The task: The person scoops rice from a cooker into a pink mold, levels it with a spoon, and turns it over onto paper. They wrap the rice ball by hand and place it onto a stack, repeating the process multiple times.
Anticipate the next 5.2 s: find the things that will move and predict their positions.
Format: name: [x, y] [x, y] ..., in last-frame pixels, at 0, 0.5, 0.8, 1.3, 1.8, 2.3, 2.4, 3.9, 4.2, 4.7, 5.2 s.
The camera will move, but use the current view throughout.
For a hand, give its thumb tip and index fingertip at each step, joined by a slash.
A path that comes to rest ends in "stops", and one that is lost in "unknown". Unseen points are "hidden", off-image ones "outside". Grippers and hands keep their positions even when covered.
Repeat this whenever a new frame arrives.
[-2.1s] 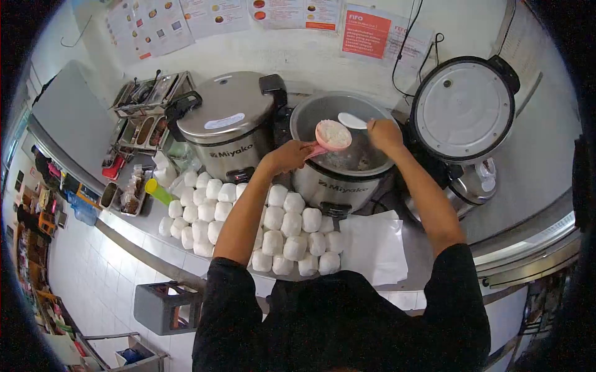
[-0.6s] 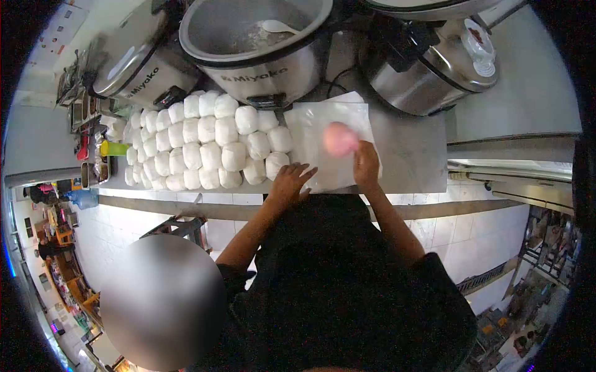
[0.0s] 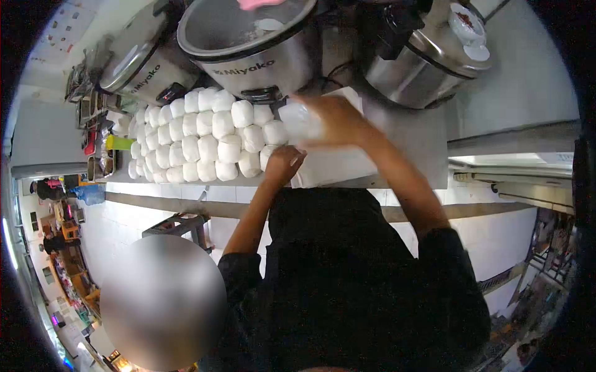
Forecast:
pink rice mold with handle: [259, 4] [259, 4] [259, 4] [259, 4] [259, 4] [259, 4] [259, 4] [259, 4] [259, 4] outside [141, 52]
white wrapping paper: [333, 153] [329, 143] [323, 135] [328, 138] [327, 153] [327, 158] [331, 157] [142, 117] [123, 123] hidden hidden
left hand: [302, 159]/[299, 157] [300, 137]/[299, 135] [336, 176]/[342, 162] [338, 159]/[342, 145] [312, 150]/[315, 135] [319, 160]/[321, 146] [322, 164]/[325, 142] [150, 113]/[147, 116] [123, 118]/[119, 121] [131, 56]/[131, 51] [159, 70]/[163, 72]
right hand: [306, 146]/[294, 95] [360, 151]/[362, 151] [342, 127]/[345, 115] [344, 159]/[345, 152] [348, 157]/[351, 150] [341, 159]/[347, 157] [341, 154]/[344, 150] [151, 117]/[157, 92] [233, 21]/[236, 17] outside [244, 25]/[247, 25]

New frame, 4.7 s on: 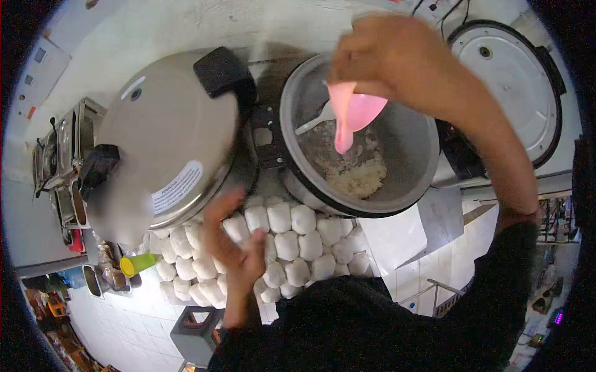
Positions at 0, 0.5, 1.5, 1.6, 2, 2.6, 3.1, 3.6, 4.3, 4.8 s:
pink rice mold with handle: [356, 108] [239, 203] [264, 199] [266, 197] [281, 167] [352, 128] [304, 139] [322, 158] [338, 155] [337, 151]
white rice spoon: [321, 116] [326, 111] [399, 141] [390, 148] [335, 168] [371, 116] [327, 95] [333, 107] [345, 131] [349, 125]
molded rice ball: hidden hidden hidden hidden hidden [364, 123] [312, 133] [327, 153] [336, 155] [342, 156]
left hand: [261, 224]/[235, 199] [266, 216]/[273, 218] [285, 183]/[277, 170] [286, 182]/[278, 168] [280, 203]/[274, 183] [356, 157]/[350, 155] [295, 172]/[299, 166] [304, 192]/[308, 187] [335, 193]/[337, 181] [326, 198]/[324, 178]
right hand: [351, 87]/[341, 76] [324, 123]/[323, 121] [386, 166]/[381, 165] [377, 174]/[369, 171] [355, 170]/[347, 162] [429, 155]/[410, 134] [349, 93]/[356, 95] [345, 172]/[345, 168] [385, 174]/[378, 154] [394, 161]/[393, 163]

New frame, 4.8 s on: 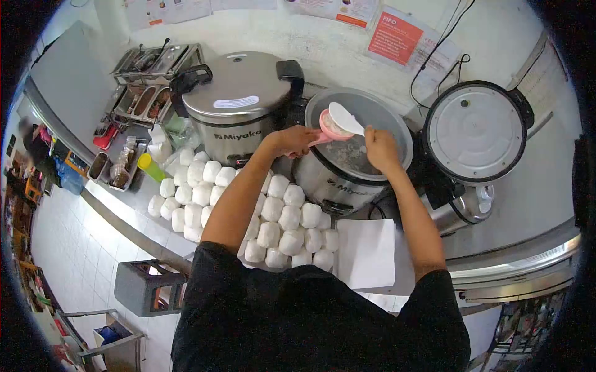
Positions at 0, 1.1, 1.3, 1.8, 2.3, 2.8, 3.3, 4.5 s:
pink rice mold with handle: [332, 127] [340, 138] [340, 135] [339, 129] [336, 127] [336, 136] [342, 131] [346, 138]
white rice spoon: [346, 119] [354, 160] [355, 167] [360, 118] [351, 140] [341, 129] [370, 126] [355, 129]
molded rice ball: [333, 125] [339, 130] [340, 129] [346, 127] [351, 126] [342, 119] [343, 125] [349, 134]
right hand: [362, 132]/[366, 144] [340, 164]/[341, 162] [363, 164]/[370, 165] [380, 131]/[384, 125] [369, 140]/[376, 154] [362, 132]/[368, 143] [386, 130]/[388, 136] [370, 140]/[374, 142]

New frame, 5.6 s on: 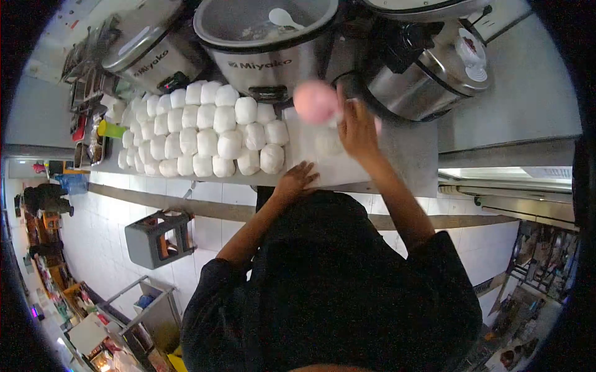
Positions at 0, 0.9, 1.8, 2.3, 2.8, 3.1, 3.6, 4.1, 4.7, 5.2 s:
pink rice mold with handle: [318, 101] hidden [261, 33] [261, 33] hidden hidden hidden hidden hidden [250, 33]
white wrapping paper: [326, 152] [328, 143] [325, 141] [325, 164] [327, 152] [325, 152] [336, 147] [238, 127] [129, 128] [127, 128]
left hand: [314, 189]/[317, 174] [315, 168]/[313, 165] [327, 177]/[336, 160] [328, 174]/[338, 159] [303, 160]/[306, 149] [309, 145]/[309, 140] [330, 159]/[328, 136] [191, 178]/[163, 118] [122, 121]/[123, 122] [128, 120]/[123, 125]
right hand: [340, 120]/[340, 88] [349, 167]/[352, 163] [341, 129]/[345, 123] [341, 166]/[340, 162] [345, 165]/[349, 156] [344, 151]/[346, 148] [331, 154]/[337, 142] [230, 114]/[250, 98] [118, 126]/[146, 88] [261, 24]/[270, 20]

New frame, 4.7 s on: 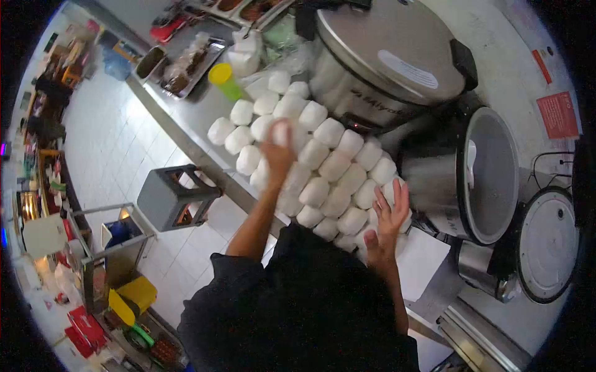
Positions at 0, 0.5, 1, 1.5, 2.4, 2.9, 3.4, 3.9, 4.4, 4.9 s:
pink rice mold with handle: hidden [464, 178] [455, 167] [449, 165] [456, 202] [447, 179] [528, 190] [508, 175] [499, 179] [494, 199]
white rice spoon: [471, 158] [471, 158] [471, 158] [471, 158] [471, 158] [471, 158] [471, 158] [492, 159] [518, 160] [489, 215]
white wrapping paper: [282, 133] [267, 112] hidden hidden hidden hidden hidden hidden hidden hidden
molded rice ball: hidden hidden hidden hidden hidden [441, 169] [528, 176] [508, 164] [496, 171] [493, 189]
left hand: [290, 127]/[286, 123] [277, 109]/[259, 102] [382, 142]/[384, 140] [453, 145]/[461, 124] [448, 137]/[457, 127] [453, 142]/[460, 132] [508, 214]/[504, 211] [492, 185]/[490, 171] [480, 183]/[480, 174] [478, 195]/[480, 189]
right hand: [369, 232]/[403, 185] [477, 186]/[480, 184] [479, 191]/[477, 180] [465, 183]/[463, 169] [472, 218]/[470, 216] [462, 201]/[457, 197] [512, 209]/[505, 198] [458, 157]/[458, 154] [524, 183]/[518, 187] [506, 234]/[500, 242]

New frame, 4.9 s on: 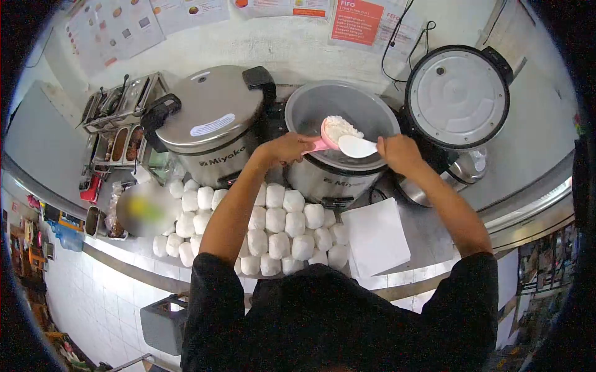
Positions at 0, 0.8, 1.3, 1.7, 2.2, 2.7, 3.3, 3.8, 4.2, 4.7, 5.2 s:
pink rice mold with handle: [332, 135] [333, 133] [332, 132] [333, 134] [336, 130] [326, 131] [381, 240] hidden hidden hidden hidden
white rice spoon: [357, 146] [341, 128] [341, 129] [368, 132] [362, 124] [371, 111] [358, 142] hidden hidden hidden hidden
molded rice ball: [341, 129] [337, 122] [338, 120] [338, 123] [339, 125] [320, 122] [361, 199] [379, 238] stops
left hand: [314, 147]/[320, 141] [316, 150]/[322, 144] [316, 150]/[321, 142] [312, 154]/[317, 145] [316, 149]/[319, 140] [319, 163]/[316, 149] [375, 277]/[374, 263] [373, 270]/[372, 259] [381, 269]/[376, 258] [390, 268]/[386, 256] [383, 260]/[381, 254]
right hand: [378, 141]/[389, 150] [361, 130]/[366, 142] [362, 134]/[368, 145] [390, 139]/[395, 146] [378, 126]/[382, 130] [390, 117]/[394, 108] [395, 244]/[393, 231] [416, 181]/[421, 170] [394, 261]/[399, 250] [394, 247]/[398, 247] [404, 256]/[401, 253]

